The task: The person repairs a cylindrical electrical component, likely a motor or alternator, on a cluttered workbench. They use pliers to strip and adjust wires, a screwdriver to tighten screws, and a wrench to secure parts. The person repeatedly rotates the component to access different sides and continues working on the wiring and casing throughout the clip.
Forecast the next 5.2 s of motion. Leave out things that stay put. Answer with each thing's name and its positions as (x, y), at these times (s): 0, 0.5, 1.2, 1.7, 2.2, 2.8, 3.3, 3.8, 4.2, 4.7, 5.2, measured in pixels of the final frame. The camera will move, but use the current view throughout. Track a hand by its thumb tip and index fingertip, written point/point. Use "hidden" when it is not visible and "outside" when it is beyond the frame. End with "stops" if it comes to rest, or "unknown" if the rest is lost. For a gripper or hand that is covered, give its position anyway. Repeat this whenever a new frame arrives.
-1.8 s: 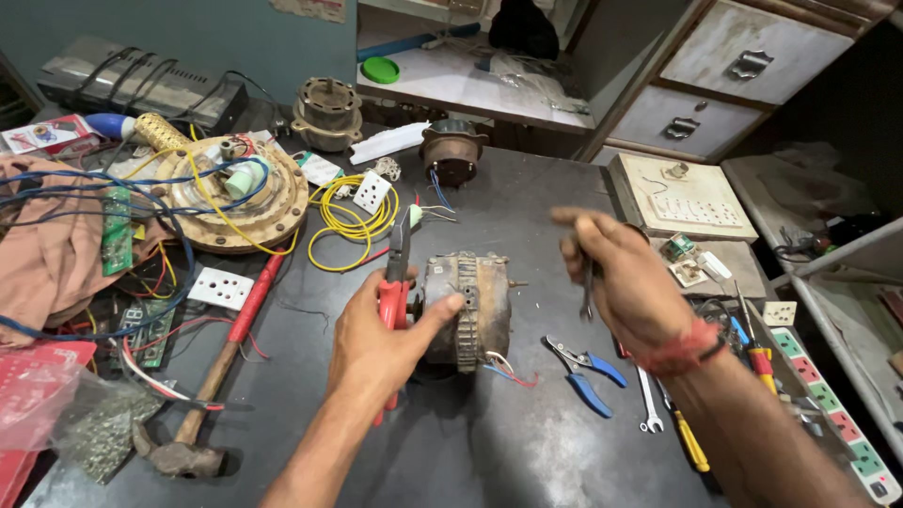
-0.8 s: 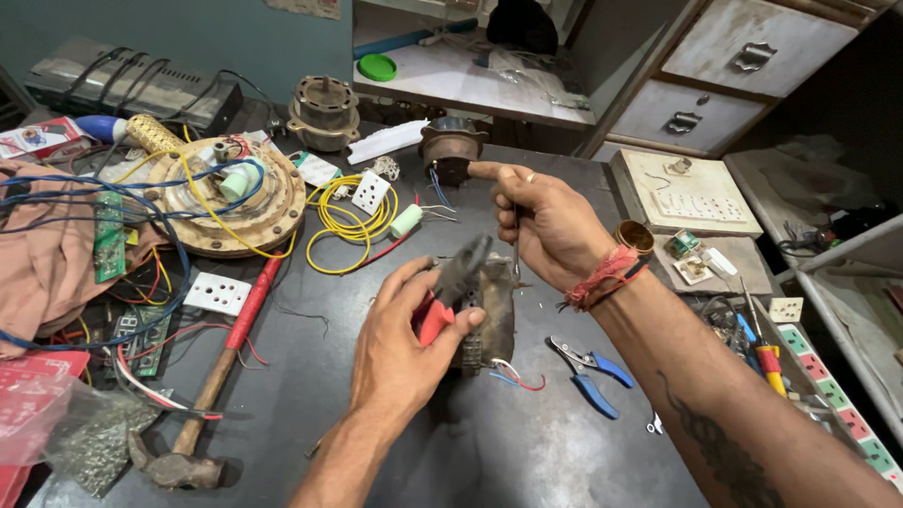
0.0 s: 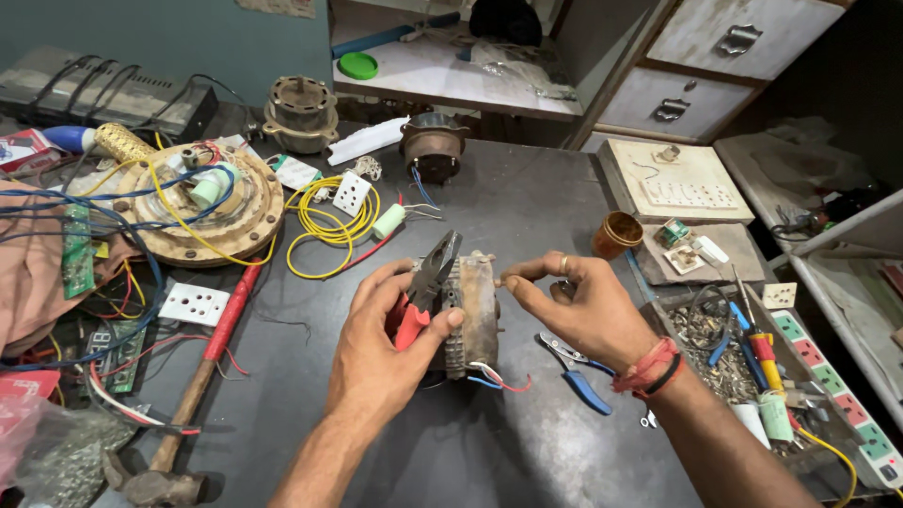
red-handled pliers: (420, 299) (422, 303) (423, 302) (409, 298) (399, 300) (396, 303) (399, 303) (399, 306) (399, 304) (405, 311) (364, 326)
small steel wrench: (563, 291) (560, 332) (558, 377) (544, 342) (547, 342) (555, 265) (510, 246) (502, 245) (496, 248) (503, 253) (509, 252)
left hand: (458, 315)/(428, 280) (457, 317)/(428, 282) (458, 317)/(428, 282) (457, 317)/(408, 278) (458, 318)/(404, 292) (455, 319)/(407, 299) (455, 316)/(406, 301) (455, 318)/(405, 300) (456, 319)/(409, 302) (450, 316)/(407, 277) (384, 300)/(394, 320)
right hand: (515, 291)/(510, 285) (513, 280)/(515, 296) (571, 318)/(558, 300) (554, 335)/(553, 314) (541, 374)/(538, 359) (565, 236)/(578, 221) (506, 207)/(520, 197) (491, 206)/(506, 198) (486, 212)/(498, 213) (498, 221)/(515, 209) (505, 220)/(522, 205)

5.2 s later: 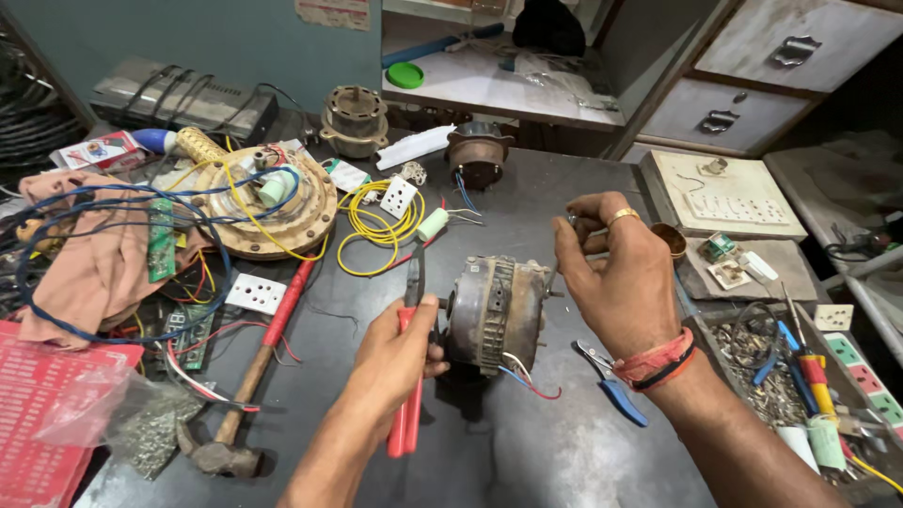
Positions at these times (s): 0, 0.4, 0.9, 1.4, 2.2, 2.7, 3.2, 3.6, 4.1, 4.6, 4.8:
red-handled pliers: (412, 322) (396, 378) (407, 457) (399, 347) (440, 321) (444, 315) (448, 320) (447, 317) (438, 318) stops
small steel wrench: (559, 257) (569, 226) (576, 228) (580, 228) stops
left hand: (433, 298)/(440, 318) (412, 363)/(389, 370) (434, 451)/(442, 451) (419, 364)/(389, 368) (426, 357)/(417, 371) (413, 361)/(407, 371) (500, 385)/(435, 354) (485, 407)/(417, 375) (464, 382)/(406, 405) (473, 400)/(442, 389) (463, 397)/(440, 387)

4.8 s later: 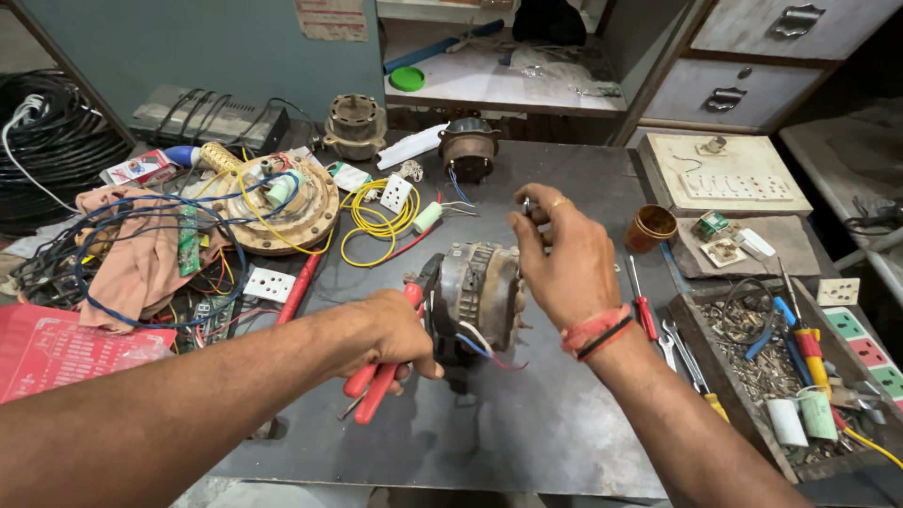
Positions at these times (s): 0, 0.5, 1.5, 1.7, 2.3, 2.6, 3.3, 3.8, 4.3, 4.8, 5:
cylindrical metal motor with wires: (477, 295) (476, 299) (492, 289) (488, 286) (492, 284) (506, 289) (497, 293) (495, 295) (493, 295) (493, 295) (490, 288)
red-handled pliers: (412, 299) (411, 297) (394, 301) (415, 302) (426, 273) (437, 273) (427, 295) (422, 291) (418, 314) (415, 346) (415, 341)
small steel wrench: (528, 209) (527, 227) hidden hidden hidden (544, 347) (550, 295) (546, 291) (547, 293) (544, 284) (538, 283)
left hand: (437, 372)/(416, 364) (426, 374)/(405, 364) (415, 374)/(401, 367) (428, 373)/(405, 361) (469, 290)/(452, 279) (482, 291)/(462, 281) (478, 314)/(449, 308) (474, 312)/(447, 304) (437, 320)/(442, 337) (432, 357)/(437, 370) (432, 360)/(432, 371)
right hand: (513, 219)/(523, 194) (512, 233)/(526, 207) (411, 290)/(416, 284) (443, 303)/(463, 317) (497, 309)/(507, 303) (531, 323)/(530, 307) (540, 310)/(539, 281) (559, 320)/(528, 317) (569, 312)/(549, 326) (564, 288)/(549, 316) (560, 291)/(541, 303)

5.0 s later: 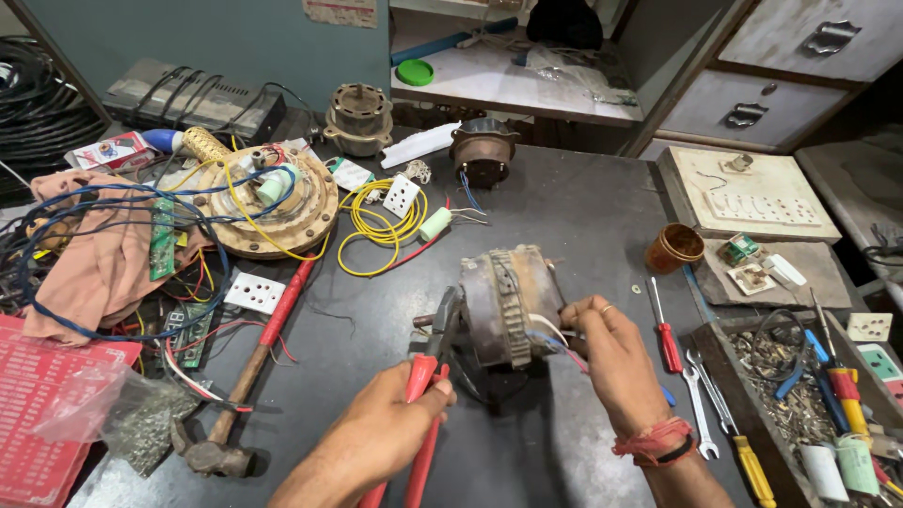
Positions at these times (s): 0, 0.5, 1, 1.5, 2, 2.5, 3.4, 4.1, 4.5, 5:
cylindrical metal motor with wires: (511, 308) (503, 299) (505, 298) (507, 301) (506, 302) (506, 302) (504, 319) (508, 320) (504, 325) (499, 326)
red-handled pliers: (426, 364) (431, 331) (444, 300) (440, 299) (439, 287) (440, 284) (428, 321) (436, 327) stops
small steel wrench: (563, 305) (553, 305) (556, 305) (557, 305) (563, 316) (612, 305) (593, 317) (597, 242) (567, 249) (551, 254)
left hand: (446, 388)/(443, 398) (447, 350)/(440, 359) (454, 329)/(444, 344) (453, 309)/(449, 321) (463, 348)/(442, 347) (465, 353)/(445, 348) (453, 403)/(437, 391) (460, 409)/(444, 391) (456, 410)/(433, 404) (466, 405)/(444, 398)
right hand: (588, 315)/(565, 327) (565, 320)/(554, 332) (563, 319)/(556, 332) (561, 326)/(554, 333) (570, 347)/(570, 326) (620, 303)/(615, 295) (593, 319)/(592, 316) (589, 210)/(594, 188) (558, 228)/(564, 214) (546, 228)/(552, 228)

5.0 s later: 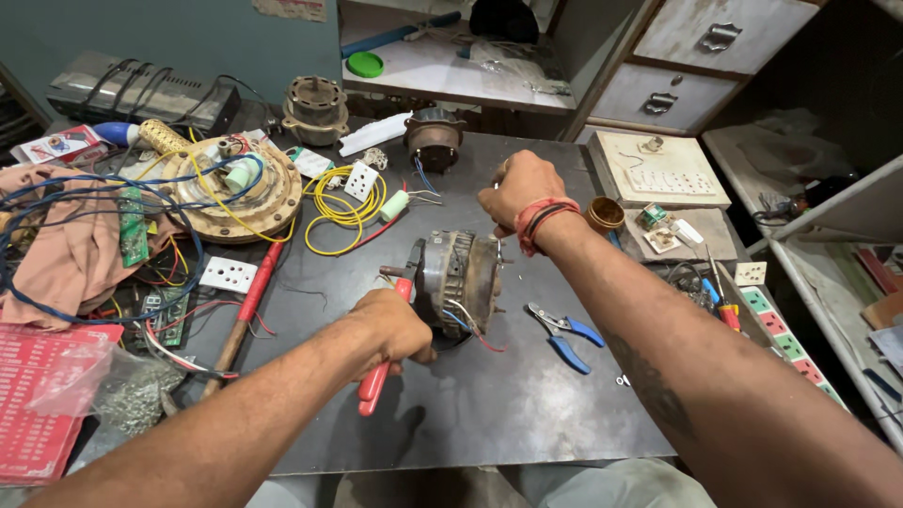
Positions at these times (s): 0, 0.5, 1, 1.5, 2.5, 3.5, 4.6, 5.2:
cylindrical metal motor with wires: (457, 284) (458, 283) (461, 287) (463, 280) (492, 286) (433, 325) (433, 323) (457, 292)
red-handled pliers: (402, 291) (406, 291) (413, 290) (417, 285) (442, 245) (365, 355) (314, 293) (314, 293)
small steel wrench: (498, 219) (494, 193) (494, 247) (511, 276) (535, 320) hidden hidden (521, 340)
left hand: (432, 353)/(412, 349) (431, 354)/(415, 349) (427, 354)/(412, 355) (414, 352)/(402, 352) (473, 267)/(442, 262) (420, 371)/(391, 356) (388, 302)/(339, 259) (470, 348)/(419, 237)
right hand: (493, 196)/(498, 196) (480, 190)/(490, 181) (486, 252)/(496, 231) (492, 251)/(502, 234) (502, 299)/(521, 287) (477, 388)/(491, 334) (471, 378)/(488, 328) (502, 353)/(514, 309)

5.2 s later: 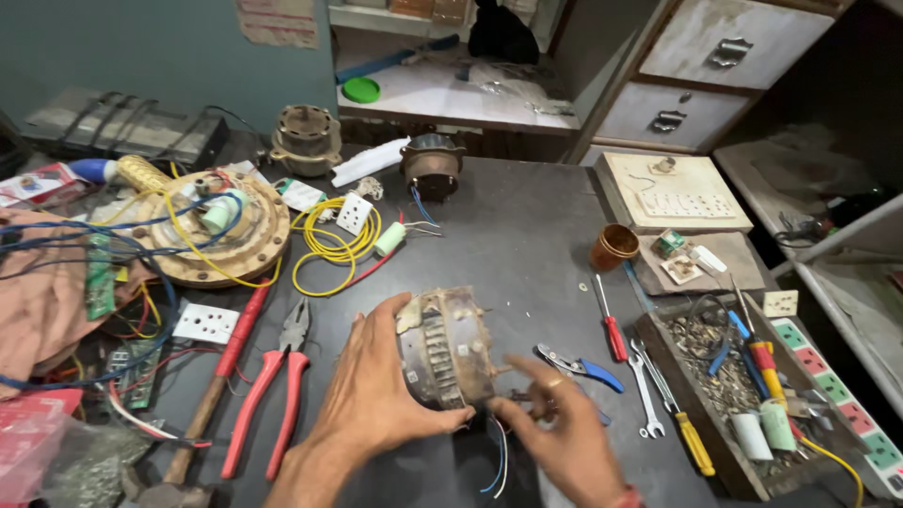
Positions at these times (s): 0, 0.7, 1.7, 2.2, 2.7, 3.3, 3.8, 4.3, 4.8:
cylindrical metal motor with wires: (444, 350) (471, 358) (468, 362) (469, 361) (468, 360) (467, 362) (466, 362) (466, 362) (472, 373)
small steel wrench: (519, 397) (559, 308) (525, 299) (519, 300) (519, 300) (517, 300) (512, 301) (512, 302) (516, 315)
left hand: (460, 415)/(401, 289) (467, 429)/(446, 295) (471, 429)/(442, 298) (468, 431)/(442, 298) (466, 430)/(440, 303) (471, 438)/(442, 299) (469, 440)/(440, 300) (472, 442)/(441, 302) (486, 449)/(454, 300)
right hand: (499, 412)/(510, 361) (580, 274)/(579, 255) (528, 254)/(531, 238) (513, 250)/(515, 239) (507, 256)/(508, 264) (496, 256)/(502, 267) (490, 261)/(494, 274) (498, 255)/(489, 270) (500, 275)/(494, 277)

